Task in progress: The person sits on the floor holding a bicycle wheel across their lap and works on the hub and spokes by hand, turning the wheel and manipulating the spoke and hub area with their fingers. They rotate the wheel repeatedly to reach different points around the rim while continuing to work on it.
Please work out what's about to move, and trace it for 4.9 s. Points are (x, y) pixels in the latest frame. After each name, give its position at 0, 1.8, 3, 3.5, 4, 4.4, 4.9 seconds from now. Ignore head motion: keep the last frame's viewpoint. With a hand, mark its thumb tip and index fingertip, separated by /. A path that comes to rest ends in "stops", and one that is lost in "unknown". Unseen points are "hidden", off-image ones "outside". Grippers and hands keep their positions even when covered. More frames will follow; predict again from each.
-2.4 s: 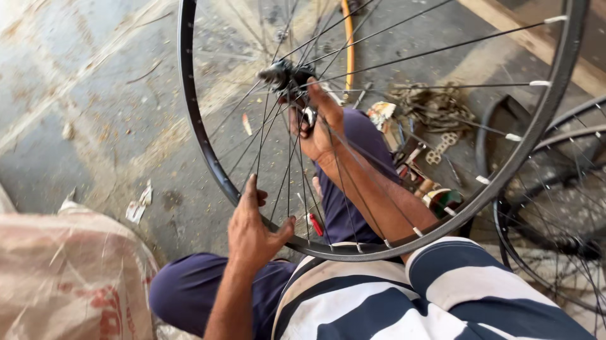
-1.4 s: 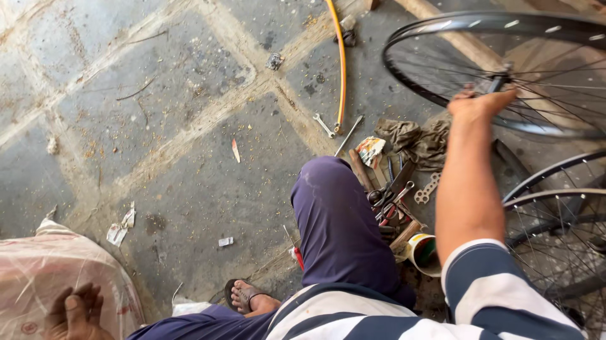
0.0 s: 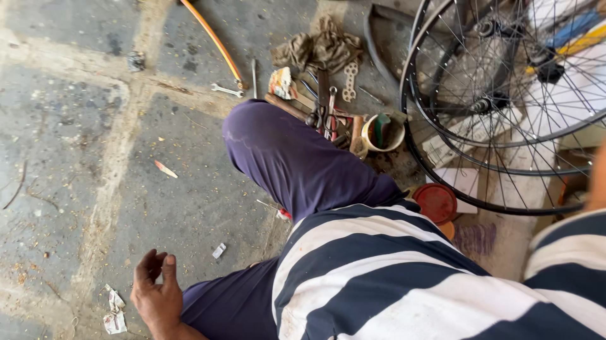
black spoked bicycle wheel: hidden (113, 160) (142, 215) (145, 215) (139, 217) (142, 212) (157, 227)
left hand: (170, 255)/(153, 252) outside (174, 294)/(146, 308) (203, 300)/(158, 320) (148, 286)/(88, 289) (186, 280)/(137, 280) (44, 219)/(61, 209)
right hand: (542, 15)/(527, 11) (66, 32)/(64, 32) (129, 177)/(155, 176) (144, 198)/(138, 179) (144, 182)/(153, 174) (140, 187)/(155, 194) (141, 205)/(161, 206)

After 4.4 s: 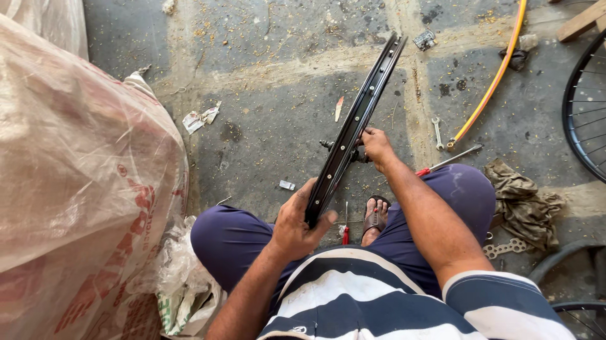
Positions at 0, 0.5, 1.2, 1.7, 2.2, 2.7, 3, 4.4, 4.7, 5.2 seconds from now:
black spoked bicycle wheel: (350, 140) (342, 157) (340, 153) (347, 147) (355, 146) (352, 152) (352, 150) (330, 163) (313, 163) (310, 154)
small silver spoke wrench: hidden hidden hidden hidden hidden hidden hidden (367, 131) (338, 147) (290, 179)
left hand: (334, 213)/(320, 176) (353, 94)/(351, 94) (335, 176)/(322, 147) (339, 190)/(317, 150) (336, 232)/(323, 201) (339, 209)/(333, 169) (330, 228)/(321, 196) (289, 187)/(288, 164) (264, 183)/(260, 162) (255, 176)/(251, 156)
right hand: (353, 119)/(347, 130) (344, 129)/(346, 143) (338, 139)/(342, 141) (361, 134)/(363, 119) (380, 103)/(366, 120) (369, 116)/(360, 131) (377, 108)/(365, 116) (358, 126)/(364, 117) (330, 146)/(335, 143) (284, 194)/(292, 179)

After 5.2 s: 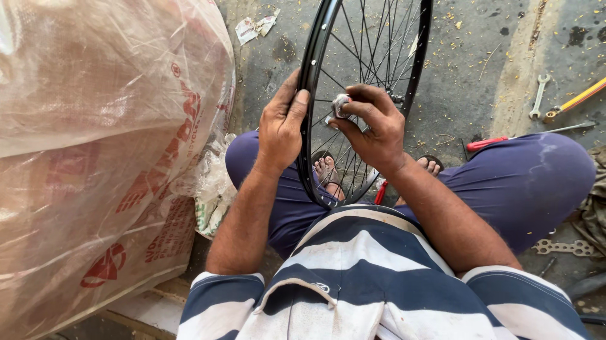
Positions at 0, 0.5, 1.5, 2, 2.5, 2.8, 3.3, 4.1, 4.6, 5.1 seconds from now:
black spoked bicycle wheel: (371, 80) (372, 76) (359, 81) (360, 82) (361, 86) (361, 87) (373, 88) (368, 85) (379, 87) (376, 90)
small silver spoke wrench: (341, 106) (342, 104) (366, 104) hidden hidden hidden hidden hidden hidden (388, 116)
left hand: (302, 94)/(302, 70) (309, 96)/(310, 70) (355, 137)/(321, 80) (359, 140)/(315, 79) (362, 144)/(324, 81) (366, 145)/(326, 82) (371, 149)/(335, 84) (373, 149)/(336, 83) (378, 152)/(341, 84) (374, 146)/(348, 106)
right hand: (330, 122)/(343, 106) (337, 120)/(343, 104) (380, 100)/(369, 97) (359, 121)/(360, 98) (356, 117)/(362, 97) (361, 125)/(371, 110) (364, 126)/(366, 93) (368, 128)/(372, 108) (371, 122)/(381, 103) (374, 126)/(371, 100)

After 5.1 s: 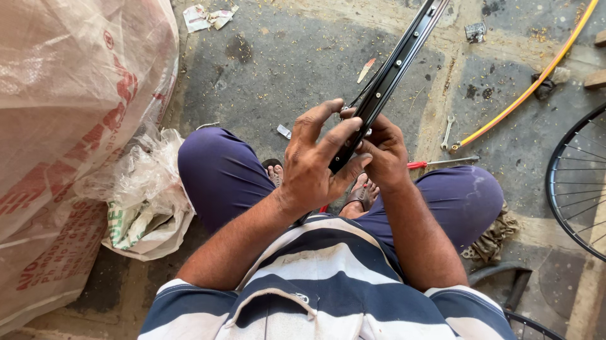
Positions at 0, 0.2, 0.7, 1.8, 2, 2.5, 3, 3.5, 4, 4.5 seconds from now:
black spoked bicycle wheel: (369, 106) (370, 106) (373, 106) (374, 107) (376, 114) (384, 118) (378, 115) (389, 85) (372, 104) (372, 107)
small silver spoke wrench: (368, 132) (368, 132) hidden hidden (451, 85) (401, 14) hidden hidden hidden hidden
left hand: (368, 159)/(353, 116) (368, 155)/(351, 130) (369, 158)/(346, 116) (369, 168)/(356, 112) (355, 144)/(377, 121) (371, 140)/(375, 131) (338, 173)/(348, 136) (352, 147)/(370, 108) (364, 154)/(331, 92) (371, 160)/(330, 93)
right hand: (355, 140)/(353, 115) (355, 141)/(353, 115) (370, 136)/(359, 120) (386, 126)/(386, 116) (434, 96)/(450, 89) (393, 36)/(406, 25) (458, 56)/(481, 48) (379, 107)/(371, 102) (362, 127)/(371, 105) (362, 127)/(377, 106)

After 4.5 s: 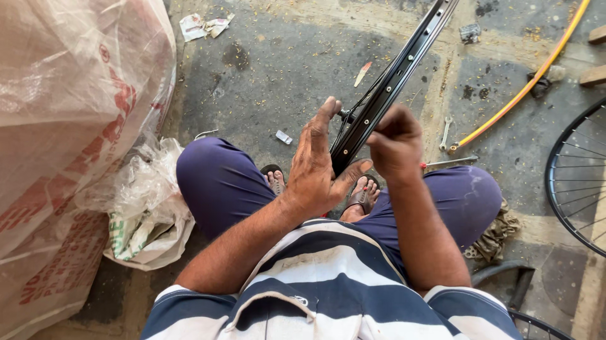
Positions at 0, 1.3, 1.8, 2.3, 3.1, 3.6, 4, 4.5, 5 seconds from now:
left hand: (369, 166)/(327, 101) (369, 173)/(329, 106) (371, 176)/(334, 109) (369, 175)/(334, 110) (354, 156)/(360, 87) (352, 175)/(341, 133) (367, 170)/(335, 111) (367, 171)/(327, 107) (369, 176)/(325, 106)
right hand: (360, 133)/(374, 112) (371, 140)/(381, 126) (360, 133)/(371, 114) (382, 145)/(382, 134) (399, 120)/(407, 109) (379, 126)/(371, 120) (363, 139)/(368, 121) (365, 148)/(377, 127) (359, 139)/(372, 125)

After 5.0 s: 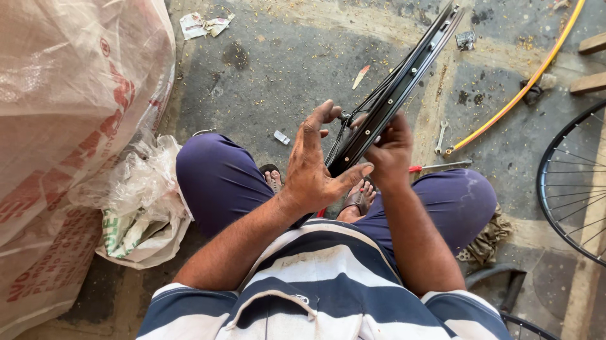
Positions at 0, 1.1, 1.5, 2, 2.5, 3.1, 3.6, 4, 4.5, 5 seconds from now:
left hand: (367, 172)/(324, 102) (368, 175)/(330, 106) (368, 177)/(332, 108) (396, 157)/(383, 62) (383, 180)/(361, 92) (398, 138)/(390, 54) (353, 162)/(362, 128) (356, 175)/(356, 144) (357, 183)/(321, 124) (357, 187)/(317, 121)
right hand: (357, 137)/(370, 124) (359, 148)/(367, 123) (385, 147)/(388, 123) (375, 143)/(379, 121) (370, 159)/(381, 125) (384, 138)/(382, 127) (366, 143)/(369, 132) (357, 154)/(362, 140) (346, 158)/(354, 134) (359, 164)/(366, 144)

